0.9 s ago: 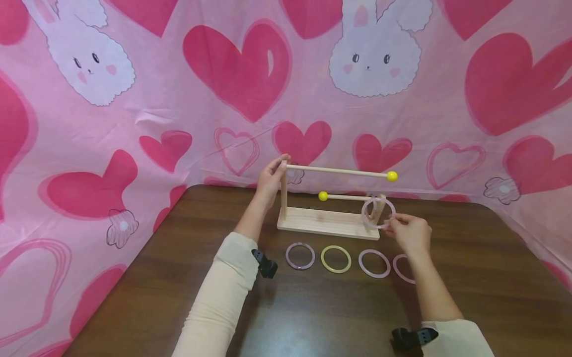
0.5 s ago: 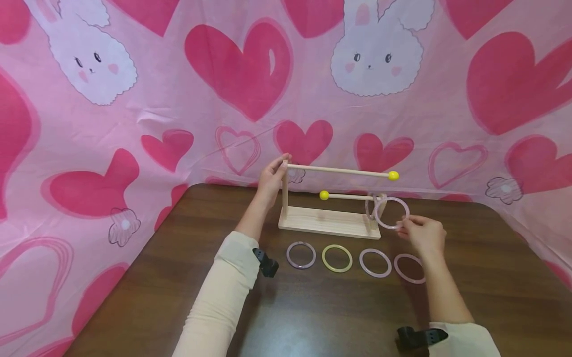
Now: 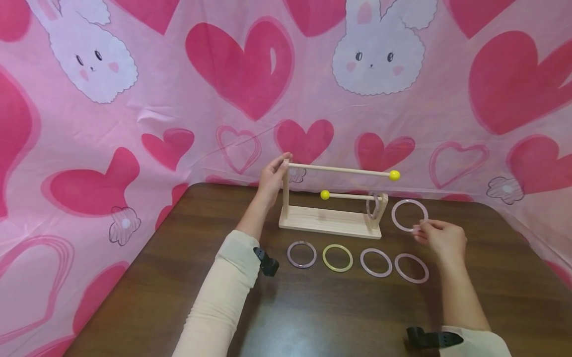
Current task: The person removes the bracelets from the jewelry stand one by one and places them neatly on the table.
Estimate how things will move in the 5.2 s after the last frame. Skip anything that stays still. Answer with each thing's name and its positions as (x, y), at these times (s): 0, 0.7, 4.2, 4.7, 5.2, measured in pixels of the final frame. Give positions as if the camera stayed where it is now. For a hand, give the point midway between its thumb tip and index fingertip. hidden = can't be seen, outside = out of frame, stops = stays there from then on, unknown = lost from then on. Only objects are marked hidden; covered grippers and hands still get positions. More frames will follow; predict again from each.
pale pink bracelet: (409, 215) (423, 229) hidden hidden (448, 273)
right hand: (427, 221) (438, 238) unknown

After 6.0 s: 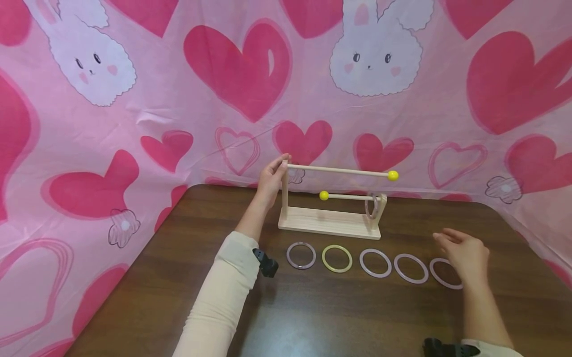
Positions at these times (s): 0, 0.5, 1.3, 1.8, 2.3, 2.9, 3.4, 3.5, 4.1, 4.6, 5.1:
translucent mauve bracelet: (371, 205) (371, 205) (371, 205) (371, 205) (372, 205) (366, 205) (363, 204) (362, 204) (358, 202) (353, 202) (347, 202)
right hand: (445, 233) (422, 225) (391, 215) (376, 211) (367, 207) (375, 205) (373, 203) (372, 203) (367, 202) (362, 202) (355, 202)

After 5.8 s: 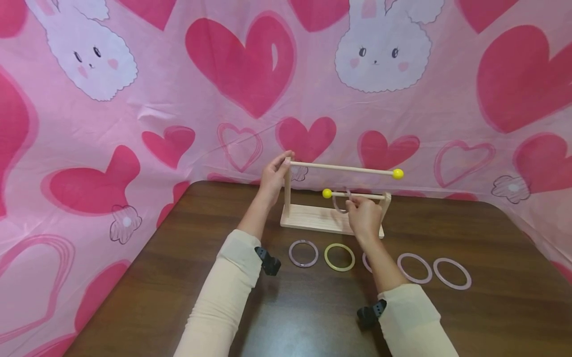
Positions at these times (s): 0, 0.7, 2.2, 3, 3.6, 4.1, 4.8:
translucent mauve bracelet: (341, 199) (335, 199) (335, 199) (350, 199) (362, 200) (374, 200) (394, 202)
right hand: (350, 199) (343, 198) (348, 199) (365, 200) (378, 200) (393, 201) (410, 203)

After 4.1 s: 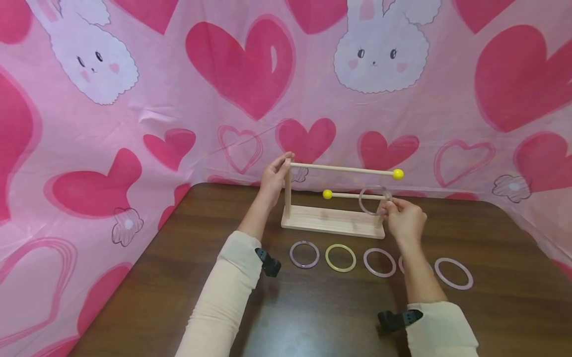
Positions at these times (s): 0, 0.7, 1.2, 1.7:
translucent mauve bracelet: (374, 200) (394, 202) (409, 206) (422, 213)
right hand: (393, 201) (411, 203) (428, 208) (441, 217)

